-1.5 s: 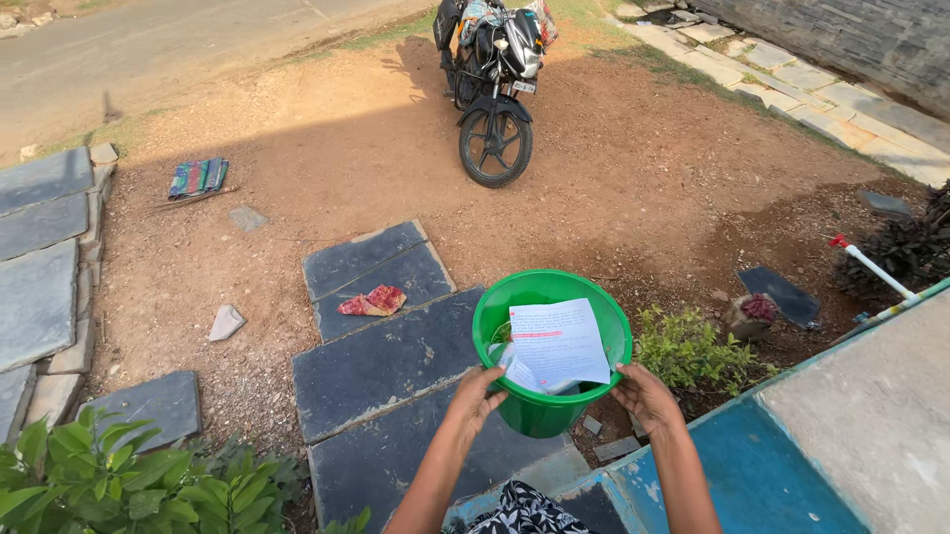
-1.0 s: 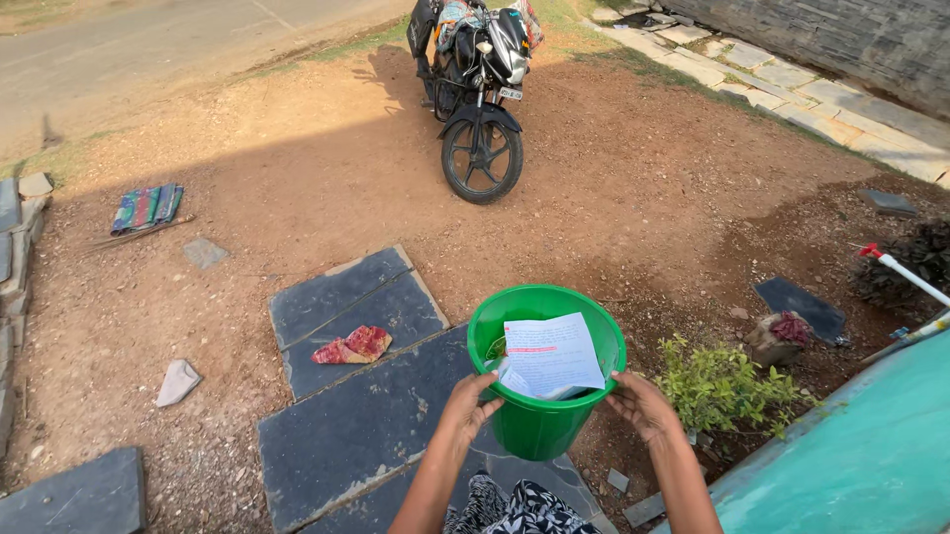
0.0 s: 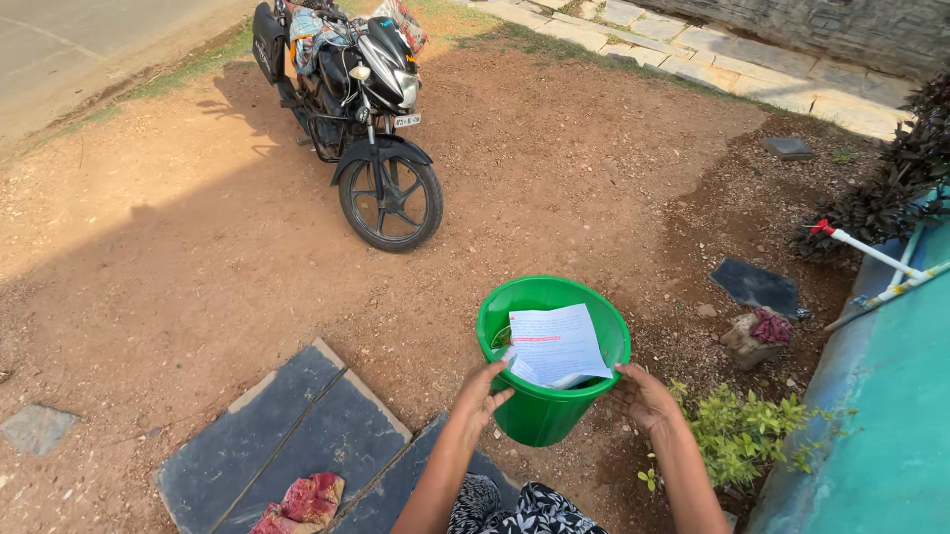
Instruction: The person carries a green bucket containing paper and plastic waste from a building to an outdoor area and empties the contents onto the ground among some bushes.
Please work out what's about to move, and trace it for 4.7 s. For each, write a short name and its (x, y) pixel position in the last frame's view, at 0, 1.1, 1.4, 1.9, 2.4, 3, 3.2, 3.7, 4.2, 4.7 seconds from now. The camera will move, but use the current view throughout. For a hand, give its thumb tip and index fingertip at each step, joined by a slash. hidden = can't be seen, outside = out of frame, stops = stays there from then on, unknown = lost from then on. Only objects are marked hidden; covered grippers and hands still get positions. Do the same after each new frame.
green plastic bucket: (552, 359) (570, 200) (564, 154) (550, 99) (558, 60) (563, 28) (569, 19) outside outside outside
white sheet of paper with writing: (557, 344) (575, 188) (568, 147) (553, 90) (561, 53) (566, 20) (571, 12) outside outside outside
left hand: (504, 362)/(509, 358) (538, 182)/(541, 187) (536, 149)/(538, 157) (526, 90)/(529, 98) (537, 52)/(539, 60) (545, 20)/(546, 28) (552, 11)/(554, 18) outside outside outside
right hand: (617, 366)/(615, 364) (613, 206)/(616, 211) (601, 163)/(605, 166) (584, 100)/(585, 104) (586, 61)/(592, 66) (589, 24)/(591, 30) (594, 16)/(595, 22) outside outside outside

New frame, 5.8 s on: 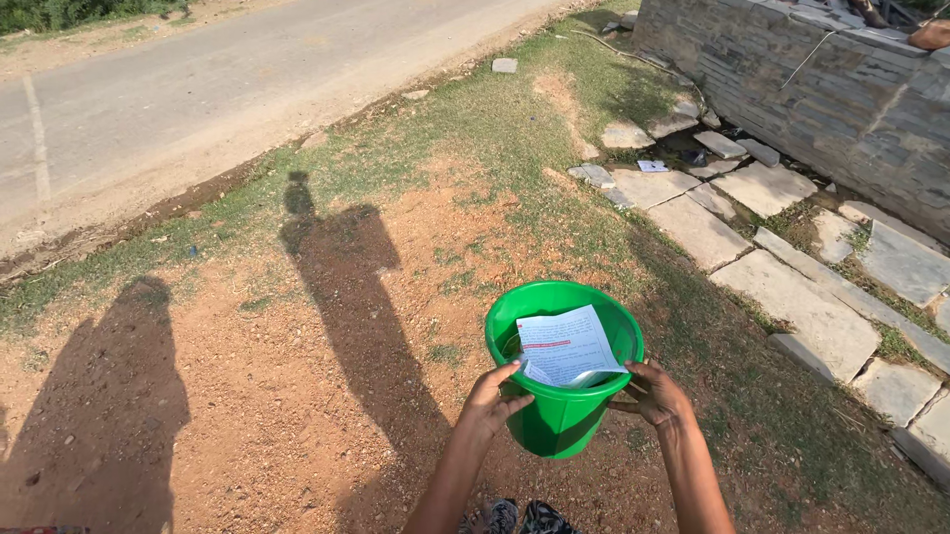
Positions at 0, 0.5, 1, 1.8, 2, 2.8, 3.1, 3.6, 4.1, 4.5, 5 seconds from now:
green plastic bucket: (563, 368) (521, 253) (479, 157) (447, 94) (437, 84) (397, 47) (382, 43) (342, 25) (330, 7) outside outside
white sheet of paper with writing: (566, 346) (524, 235) (481, 146) (447, 83) (437, 74) (397, 40) (381, 36) (342, 19) (330, 4) outside outside
left hand: (517, 368)/(523, 366) (481, 244)/(487, 249) (447, 156)/(452, 165) (420, 81)/(428, 94) (412, 72)/(420, 83) (377, 45)/(380, 46) (363, 43)/(365, 42) (327, 31)/(328, 28) (313, 12)/(316, 10) outside outside
right hand: (630, 369)/(629, 365) (574, 248)/(576, 250) (520, 152)/(524, 158) (480, 78)/(482, 90) (468, 69)/(470, 81) (417, 39)/(423, 50) (401, 35)/(405, 42) (360, 20)/(364, 25) (346, 9)/(350, 12) outside outside

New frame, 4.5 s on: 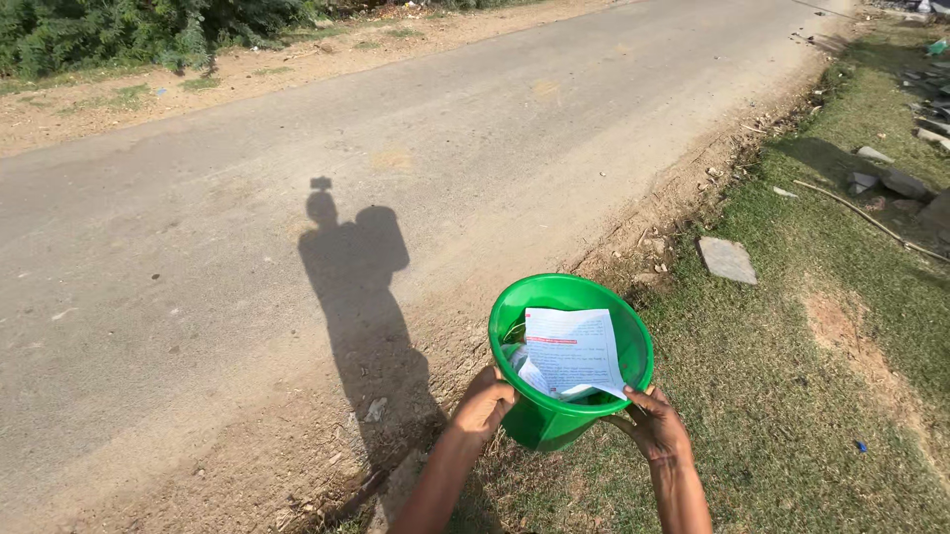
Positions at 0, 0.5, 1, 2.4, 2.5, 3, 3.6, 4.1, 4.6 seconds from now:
green plastic bucket: (567, 360) (493, 241) (460, 173) (406, 49) (406, 45) (397, 20) (400, 1) outside outside
white sheet of paper with writing: (572, 350) (495, 232) (462, 168) (407, 45) (408, 41) (398, 16) outside outside outside
left hand: (513, 397)/(526, 371) (450, 256)/(457, 244) (421, 179)/(430, 171) (384, 50)/(385, 47) (386, 46)/(385, 44) (379, 19)/(381, 18) outside outside outside
right hand: (631, 390)/(634, 379) (535, 260)/(541, 259) (495, 195)/(500, 195) (426, 58)/(429, 61) (426, 52)/(428, 56) (414, 25)/(417, 29) (416, 10)/(418, 11) outside outside

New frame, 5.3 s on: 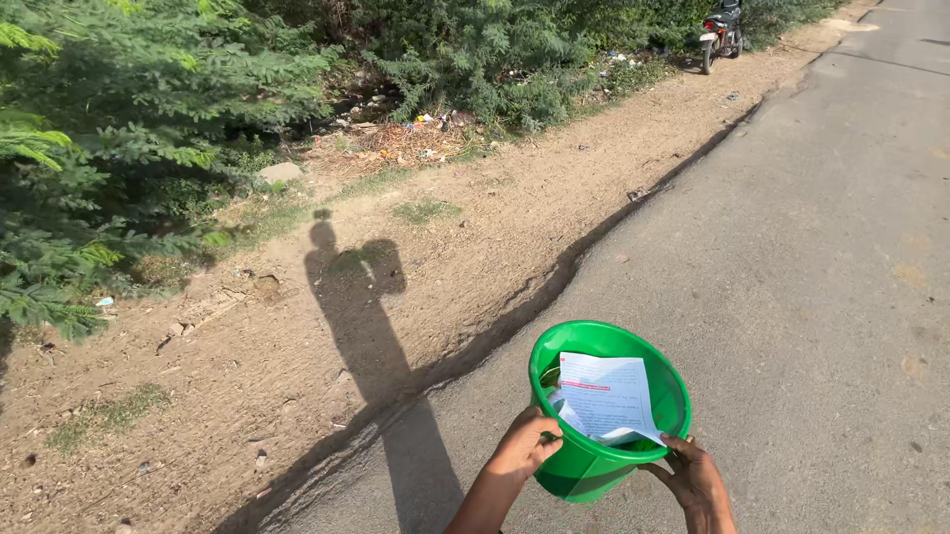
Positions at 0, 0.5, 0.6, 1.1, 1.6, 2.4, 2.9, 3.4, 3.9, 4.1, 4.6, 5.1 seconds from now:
green plastic bucket: (606, 409) (606, 290) (610, 276) (603, 219) (586, 176) (579, 134) (562, 121) (525, 119) (472, 103) (453, 96) (417, 75) (399, 73)
white sheet of paper with writing: (604, 396) (610, 302) (614, 292) (607, 238) (590, 196) (581, 153) (564, 138) (527, 133) (472, 110) (451, 102) (418, 80) (397, 77)
left hand: (558, 427)/(557, 413) (571, 297)/(567, 288) (575, 282)/(571, 274) (577, 226)/(575, 221) (564, 180)/(564, 175) (562, 137)/(562, 134) (548, 125)/(546, 122) (510, 127)/(511, 122) (463, 104)/(462, 101) (445, 98)/(444, 96) (416, 84)/(414, 83) (394, 79)/(393, 77)
right hand: (670, 435)/(664, 433) (651, 312)/(648, 315) (652, 298)/(649, 299) (636, 230)/(634, 233) (616, 180)/(612, 184) (603, 138)/(601, 141) (584, 125)/(584, 127) (542, 120)/(541, 123) (489, 101)/(489, 105) (470, 93)/(470, 98) (424, 72)/(424, 68) (399, 68)/(399, 66)

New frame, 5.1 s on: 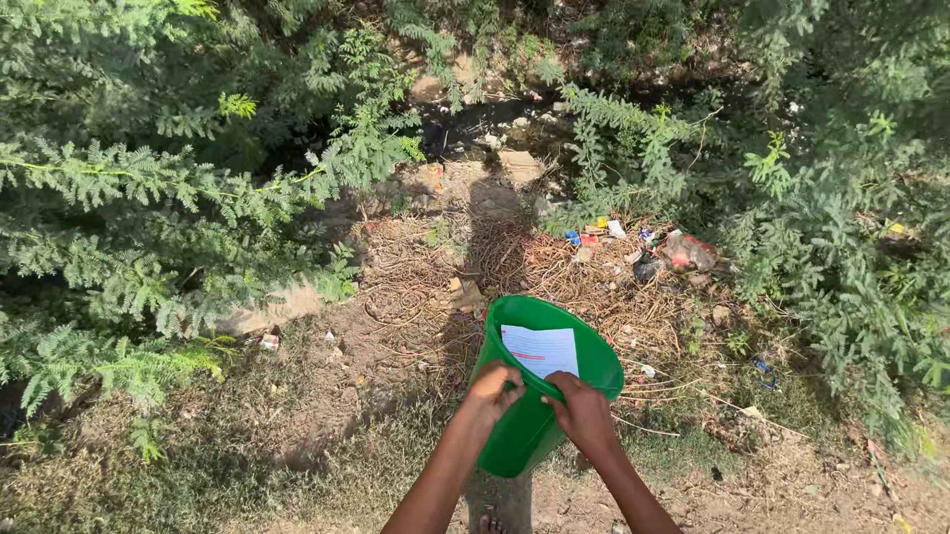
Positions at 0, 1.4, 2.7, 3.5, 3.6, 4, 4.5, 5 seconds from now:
green plastic bucket: (542, 384) (502, 229) (622, 77) (609, 132) (604, 127) (621, 138) (612, 153) (578, 134)
white sheet of paper with writing: (540, 350) hidden (733, 347) stops
left hand: (518, 373)/(517, 363) (461, 263)/(455, 273) (648, 49)/(649, 39) (558, 136)/(548, 117) (550, 146)/(538, 132) (571, 155)/(569, 163) (574, 179)/(570, 175) (547, 169)/(546, 156)
right hand: (546, 390)/(549, 376) (545, 209)/(551, 198) (625, 166)/(631, 165) (632, 183)/(644, 175) (630, 172)/(640, 168) (602, 177)/(603, 166) (580, 200)/(585, 188) (630, 216)/(638, 214)

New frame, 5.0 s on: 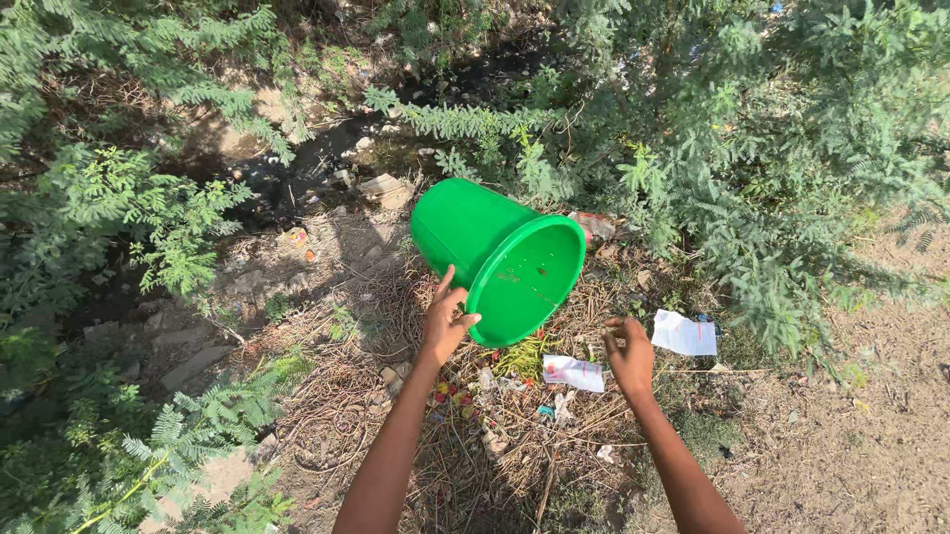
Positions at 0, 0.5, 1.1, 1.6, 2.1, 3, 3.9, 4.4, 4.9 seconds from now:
green plastic bucket: (497, 260) (541, 201) (577, 169) (568, 176) (573, 212) (611, 323) outside outside outside
left hand: (478, 316)/(471, 303) (491, 291)/(497, 284) (517, 274)/(542, 269) (577, 297)/(568, 245) (581, 265)/(586, 208) (643, 432)/(640, 407) outside outside outside
right hand: (602, 332)/(608, 325) (591, 254)/(577, 254) (627, 251)/(627, 255) (613, 250)/(614, 242) (622, 276)/(627, 261) (674, 370)/(683, 358) outside outside outside

